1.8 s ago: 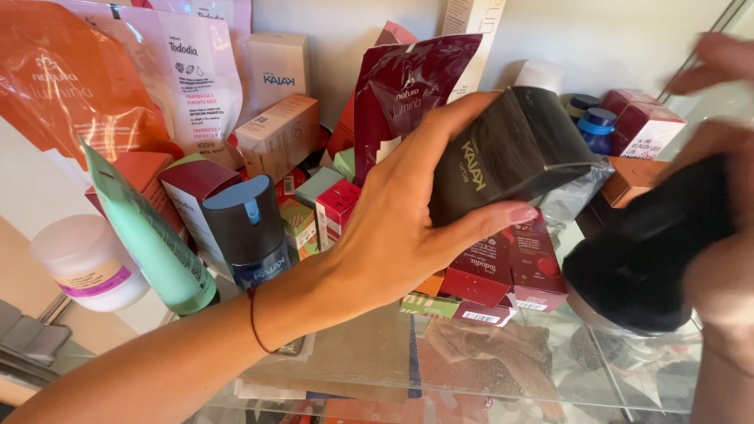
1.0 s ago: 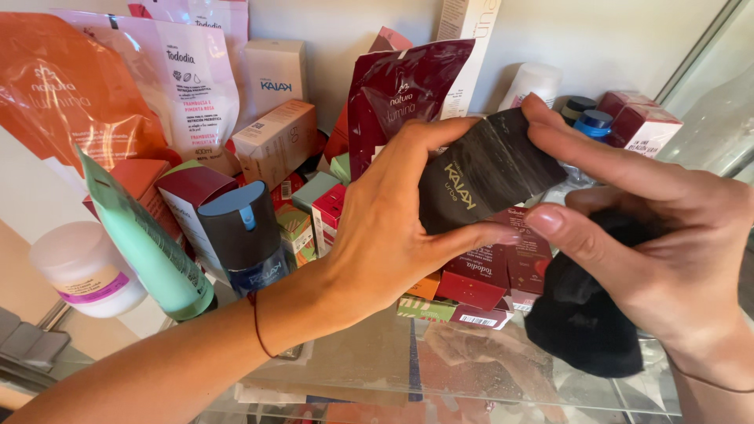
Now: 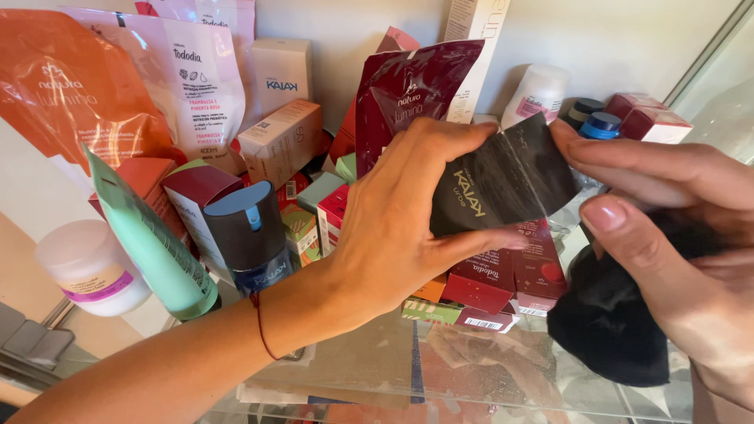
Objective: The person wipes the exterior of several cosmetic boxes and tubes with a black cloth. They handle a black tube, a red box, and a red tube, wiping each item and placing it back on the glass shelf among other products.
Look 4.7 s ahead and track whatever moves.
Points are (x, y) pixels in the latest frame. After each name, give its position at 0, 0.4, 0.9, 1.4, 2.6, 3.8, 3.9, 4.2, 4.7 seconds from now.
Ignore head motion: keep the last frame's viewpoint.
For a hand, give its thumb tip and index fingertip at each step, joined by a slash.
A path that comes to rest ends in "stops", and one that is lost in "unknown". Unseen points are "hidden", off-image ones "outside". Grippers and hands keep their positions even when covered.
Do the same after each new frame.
black Kaiak box: (502, 177) (516, 183) (556, 147) (541, 167) (557, 139) stops
black cloth: (615, 306) (591, 301) (627, 253) (603, 268) (593, 290) (602, 329) (594, 340) (603, 306) (610, 295)
red Tododia hand cream box: (483, 273) (483, 273) (483, 273) (483, 273) (483, 273) (519, 189) (505, 201) (499, 152) (498, 208)
left hand: (528, 257)/(486, 140) (527, 251)/(502, 146) (502, 201)/(497, 134) (501, 200)/(502, 141) (491, 195)/(502, 140) (523, 255)/(507, 132) (506, 243)/(505, 141) (520, 227)/(476, 120) (506, 185)/(525, 183)
right hand: (596, 205)/(587, 159) (520, 221)/(580, 124) (580, 164)/(589, 106) (565, 180)/(561, 131) (499, 251)/(520, 133) (574, 225)/(497, 161) (564, 244)/(484, 183) (601, 226)/(524, 139) (542, 243)/(555, 159)

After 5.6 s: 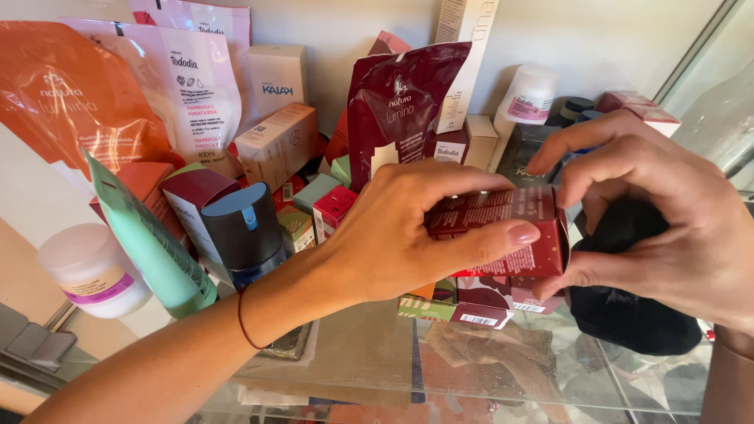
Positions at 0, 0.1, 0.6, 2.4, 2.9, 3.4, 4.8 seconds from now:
black cloth: (633, 289) (634, 292) (644, 272) (655, 288) (651, 282) (648, 275) (471, 197)
red Tododia hand cream box: (495, 230) (497, 233) (491, 197) (498, 175) (486, 207) (475, 208) (486, 257)
red tube with white cap: hidden hidden hidden (574, 150) (583, 134) (593, 114) (501, 101)
left hand: (519, 239)/(523, 202) (523, 244)/(524, 208) (508, 225)/(504, 152) (527, 233)/(489, 132) (507, 258)/(486, 173) (516, 233)/(489, 146) (461, 161)/(475, 94)
right hand: (538, 299)/(568, 214) (539, 305)/(567, 220) (686, 236)/(671, 158) (621, 152)/(603, 132) unknown

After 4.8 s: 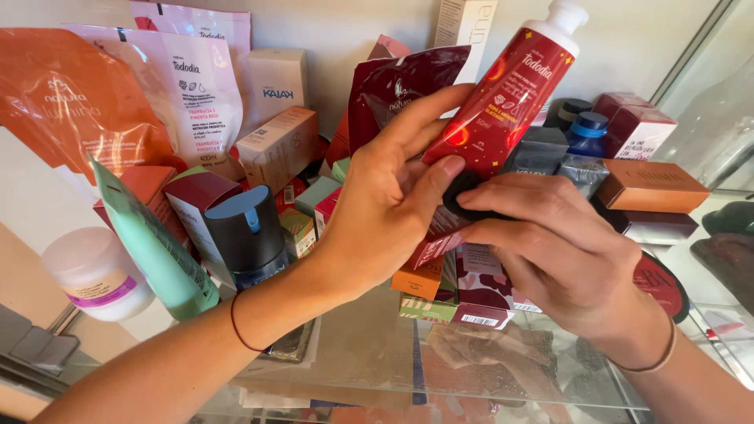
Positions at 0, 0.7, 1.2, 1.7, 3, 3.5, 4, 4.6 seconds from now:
black cloth: (471, 198) (539, 242) (544, 231) hidden (584, 194) (492, 157) (564, 215) (647, 219)
red tube with white cap: (501, 104) (532, 114) (524, 166) (512, 118) (536, 159) (496, 112) (530, 145) (512, 142)
left hand: (461, 163)/(475, 97) (479, 189)/(494, 110) (479, 219)/(498, 128) (471, 181)/(477, 124) (493, 191)/(549, 177) (458, 160)/(504, 148) (490, 182)/(543, 152) (495, 197)/(483, 126)
right hand: (485, 237)/(468, 240) (551, 178)/(540, 182) (583, 144)/(542, 161) unknown

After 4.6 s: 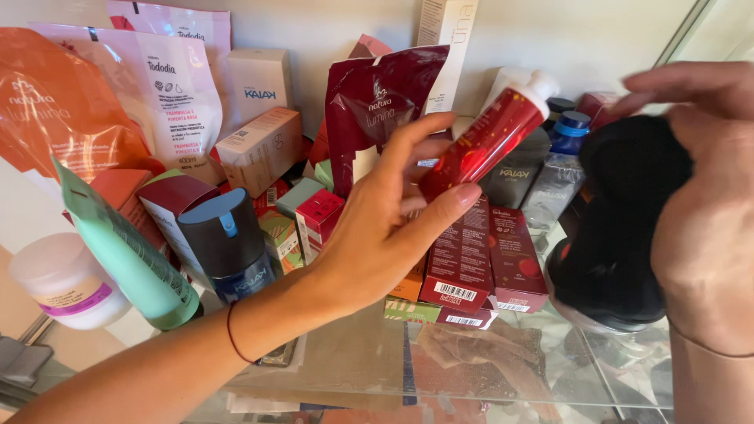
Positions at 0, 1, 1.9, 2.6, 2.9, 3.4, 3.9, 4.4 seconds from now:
black cloth: (622, 218) (622, 229) (600, 211) (648, 159) (642, 183) (641, 209) (646, 214) (627, 214)
red Tododia hand cream box: (459, 253) (459, 253) (504, 236) (511, 225) (480, 226) (475, 190) (474, 201) (469, 191)
red tube with white cap: (485, 144) (589, 95) (564, 90) (581, 22) (615, 36) (637, 58) (627, 110) (602, 101)
left hand: (469, 199)/(458, 127) (507, 379)/(516, 214) (521, 288)/(532, 267) (447, 248)/(475, 204) (418, 211)/(479, 184) (439, 199)/(481, 187) (426, 193)/(467, 165) (432, 196)/(462, 148)
right hand: (680, 120)/(625, 103) (637, 102)/(683, 59) (603, 95)/(659, 55) (661, 7)/outside (694, 32)/outside (743, 56)/outside (701, 111)/(705, 7) (649, 108)/(668, 4)

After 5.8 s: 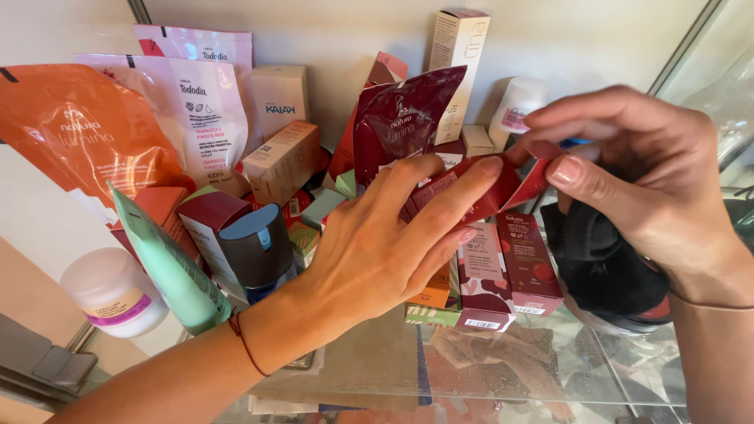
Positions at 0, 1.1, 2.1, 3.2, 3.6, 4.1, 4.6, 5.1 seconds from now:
black cloth: (601, 259) (577, 276) (506, 197) (428, 190) (530, 202) (553, 217) (552, 216) (474, 238)
red Tododia hand cream box: (465, 192) (463, 181) (449, 160) (459, 144) (468, 185) (457, 185) (453, 167) (498, 168)
left hand: (461, 225)/(481, 178) (465, 231)/(443, 146) (401, 165)/(439, 147) (401, 166)/(440, 167) (410, 168)/(464, 168) (417, 175)/(455, 164) (467, 262)/(441, 158) (438, 265)/(455, 163)
right hand: (547, 178)/(539, 135) (499, 238)/(483, 141) (540, 153)/(549, 164) (445, 244)/(406, 231) (556, 129)/(535, 85) (521, 164)/(561, 127) (525, 154)/(544, 139) (429, 270)/(422, 242)

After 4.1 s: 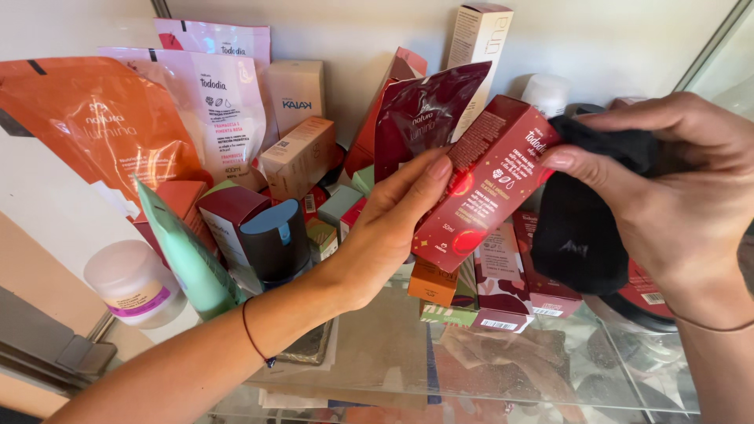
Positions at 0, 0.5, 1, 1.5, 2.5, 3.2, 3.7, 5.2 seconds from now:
black cloth: (583, 218) (585, 216) (504, 237) (625, 192) (575, 173) (516, 138) (515, 195) (705, 319)
red Tododia hand cream box: (485, 183) (481, 164) (527, 167) (513, 164) (495, 155) (500, 145) (475, 137) (539, 191)
left hand: (445, 172)/(483, 161) (495, 261)/(468, 155) (460, 264)/(484, 161) (500, 253)/(469, 187) (451, 193)/(478, 190) (447, 179)/(497, 185) (454, 186)/(498, 193) (485, 248)/(472, 178)
right hand: (551, 162)/(594, 125) (558, 153)/(578, 138) (457, 269)/(449, 240) (690, 65)/(705, 57) (674, 114)/(716, 100) (539, 188)/(534, 167) (477, 295)/(467, 285) (572, 202)/(559, 142)

